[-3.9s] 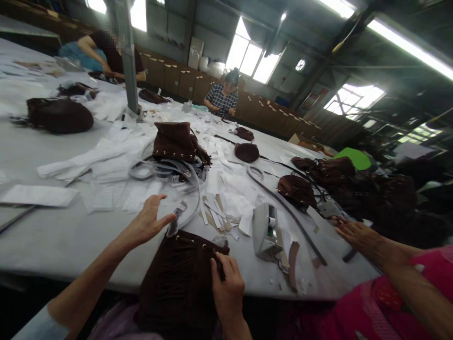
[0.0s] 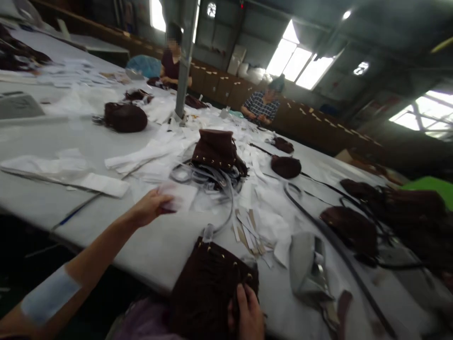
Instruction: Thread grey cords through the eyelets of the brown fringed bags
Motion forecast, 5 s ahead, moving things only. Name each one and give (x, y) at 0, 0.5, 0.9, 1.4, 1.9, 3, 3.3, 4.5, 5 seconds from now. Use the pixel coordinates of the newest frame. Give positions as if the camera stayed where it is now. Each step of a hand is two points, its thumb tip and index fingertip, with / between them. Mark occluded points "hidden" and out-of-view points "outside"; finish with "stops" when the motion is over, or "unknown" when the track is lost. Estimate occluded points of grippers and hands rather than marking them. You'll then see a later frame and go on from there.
brown fringed bag: (211, 288) (211, 315) (212, 318) (213, 309) (213, 309) (212, 310) (212, 312) (214, 311) (210, 307)
white wrapping paper: (178, 196) (233, 308) (241, 314) (242, 309) (238, 310) (233, 307) stops
left hand: (175, 200)/(177, 194) (242, 305)/(246, 314) (248, 313)/(245, 313) (245, 317)/(242, 327) (246, 302)/(237, 308) (228, 322)/(239, 314) (238, 317)/(240, 304) (235, 306)/(226, 316) (235, 307)/(230, 317)
right hand: (243, 291)/(240, 289) (250, 312)/(247, 295) (260, 330)/(251, 322) (247, 331)/(239, 325) (253, 320)/(244, 318) (246, 294)/(238, 311) (242, 296)/(238, 312) (330, 314)/(322, 323) (253, 312)/(248, 323)

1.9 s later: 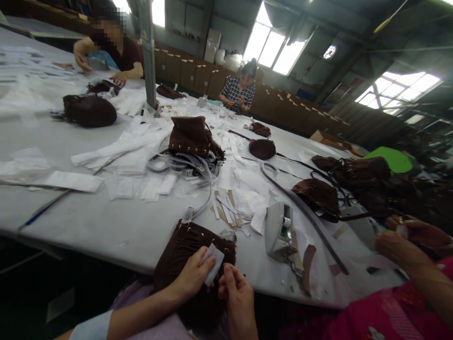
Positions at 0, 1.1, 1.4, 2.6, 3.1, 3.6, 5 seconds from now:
left hand: (218, 254)/(213, 262) (204, 272)/(214, 266) (210, 266)/(214, 258) (212, 261)/(206, 271) (211, 262)/(208, 271) (209, 259)/(208, 267) (206, 265)/(204, 269)
right hand: (224, 266)/(219, 269) (218, 249)/(214, 264) (215, 251)/(214, 266) (292, 255)/(287, 264) (226, 262)/(224, 273) (212, 257)/(217, 277) (304, 246)/(300, 248)

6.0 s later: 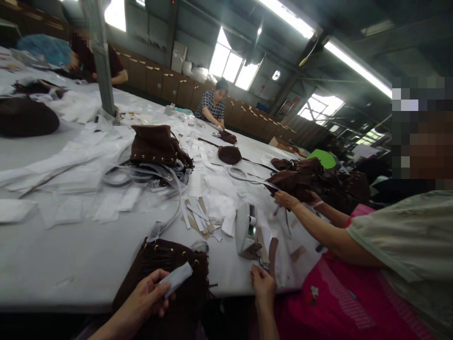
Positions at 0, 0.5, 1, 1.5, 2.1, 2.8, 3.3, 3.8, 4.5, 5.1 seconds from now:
brown fringed bag: (164, 286) (168, 283) (168, 285) (167, 285) (173, 273) hidden hidden outside stops
brown fringed bag: (292, 182) (292, 182) (292, 182) (292, 182) (292, 182) (292, 182) (292, 182) (154, 143) (187, 148) (229, 216)
grey sleeved strap: (248, 178) (248, 178) (248, 178) (248, 178) (248, 178) (248, 178) (248, 178) (115, 161) (148, 65) (118, 160)
left hand: (176, 277)/(174, 279) (177, 280)/(176, 277) (176, 273)/(171, 281) (173, 270)/(169, 282) (183, 236)/(183, 213) unknown

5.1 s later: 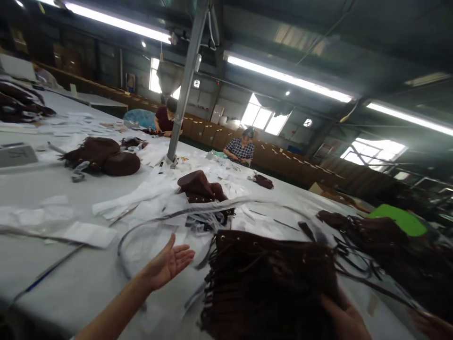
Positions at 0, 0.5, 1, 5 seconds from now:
brown fringed bag: (269, 288) outside outside hidden
grey sleeved strap: (184, 212) (179, 223) (179, 223) (235, 312)
left hand: (178, 233)/(189, 244) outside outside (233, 272)/(236, 282)
right hand: (304, 285)/(303, 264) outside outside unknown

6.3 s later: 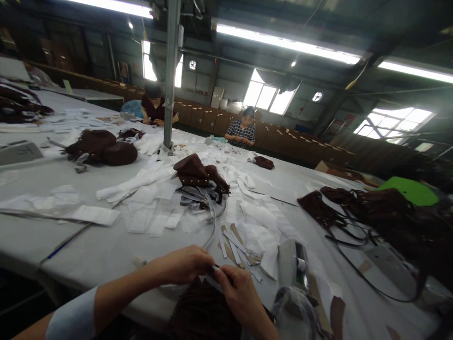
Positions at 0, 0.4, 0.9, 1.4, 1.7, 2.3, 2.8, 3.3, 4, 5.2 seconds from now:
grey sleeved strap: (216, 270) (217, 250) (224, 269) (221, 267) (217, 271) (220, 262) (218, 271) (215, 272) (208, 263) (213, 253)
left hand: (209, 272)/(208, 278) (207, 231)/(207, 239) (221, 263)/(225, 260) (222, 256)/(222, 272) (221, 289)/(210, 286) (212, 249)/(219, 252) (224, 250)/(220, 256) (220, 244)/(219, 256) (208, 237)/(203, 248) (211, 221)/(209, 236)
right hand: (217, 268)/(220, 287) (218, 263)/(221, 244) (223, 273)/(221, 271) (217, 269)/(218, 250) (223, 274)/(211, 262) (215, 267)/(219, 272) (212, 274)/(216, 271) (205, 283)/(214, 272) (218, 270)/(214, 280) (206, 258)/(214, 259)

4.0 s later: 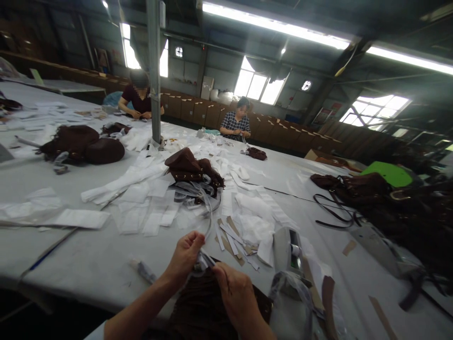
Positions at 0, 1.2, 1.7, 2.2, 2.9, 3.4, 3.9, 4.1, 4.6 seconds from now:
grey sleeved strap: (206, 260) (210, 250) (214, 243) (214, 243) (230, 189) (235, 177) (243, 191) (250, 197) (234, 201)
left hand: (204, 234)/(200, 245) (206, 218)/(205, 233) (212, 216)/(210, 227) (208, 212)/(206, 222) (243, 164)/(241, 164) (252, 159)/(248, 149) (255, 171)/(252, 173) (270, 207)/(268, 197) (231, 174)/(224, 181)
right hand: (216, 266)/(212, 275) (203, 255)/(212, 255) (210, 247)/(216, 251) (209, 251)/(216, 255) (229, 193)/(234, 192) (229, 183)/(236, 182) (232, 200)/(237, 201) (229, 214)/(235, 206) (244, 212)/(246, 213)

